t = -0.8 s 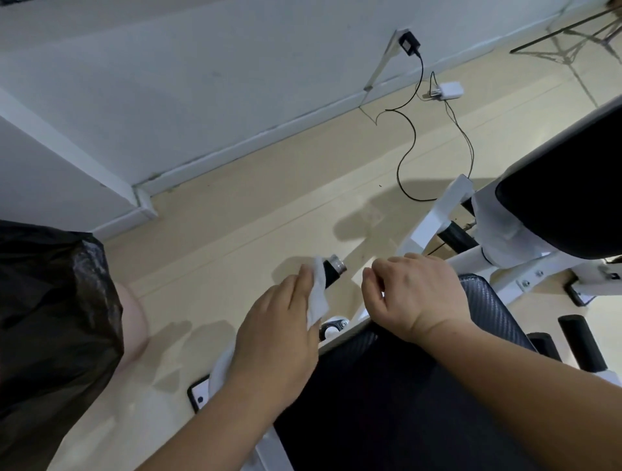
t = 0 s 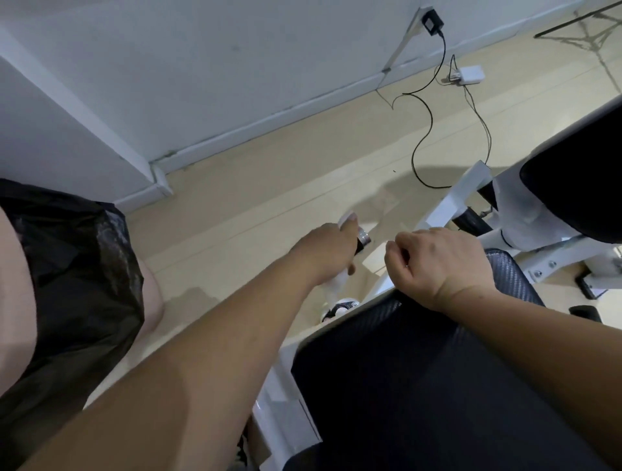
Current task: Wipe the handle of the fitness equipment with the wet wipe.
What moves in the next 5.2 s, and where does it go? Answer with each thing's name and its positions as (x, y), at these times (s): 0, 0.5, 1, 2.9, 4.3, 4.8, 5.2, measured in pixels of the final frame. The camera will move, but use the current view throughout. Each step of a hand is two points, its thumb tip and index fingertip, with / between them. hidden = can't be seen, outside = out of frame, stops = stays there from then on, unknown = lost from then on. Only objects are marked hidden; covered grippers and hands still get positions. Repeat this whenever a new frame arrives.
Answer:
white wet wipe: (338, 277) (322, 285) (362, 280) (319, 233) (324, 244) (347, 220) (338, 220)
left hand: (350, 219)/(353, 247) (309, 267)/(308, 322) (354, 275)/(367, 257) (318, 317)/(337, 314) (233, 324)/(249, 320) (255, 334)/(257, 322) (254, 332)/(257, 319)
right hand: (393, 244)/(420, 265) (393, 241)/(417, 264) (373, 250)/(361, 269) (348, 264)/(354, 250) (310, 301)/(300, 297) (319, 271)/(319, 278) (353, 223)/(341, 219)

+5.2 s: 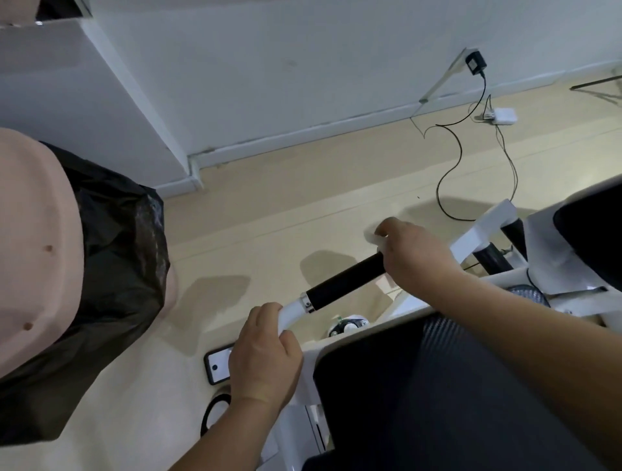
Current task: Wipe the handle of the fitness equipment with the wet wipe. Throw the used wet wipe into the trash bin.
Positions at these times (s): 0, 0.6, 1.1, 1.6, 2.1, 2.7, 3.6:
white wet wipe: (374, 236) (335, 270) (290, 309) (278, 373) hidden hidden outside
left hand: (279, 331)/(284, 319) (280, 330)/(284, 319) (282, 332)/(284, 316) (251, 387)/(275, 347) unknown
right hand: (389, 241)/(377, 235) (387, 269)/(372, 269) (304, 299)/(281, 274) (345, 353)/(316, 306) unknown

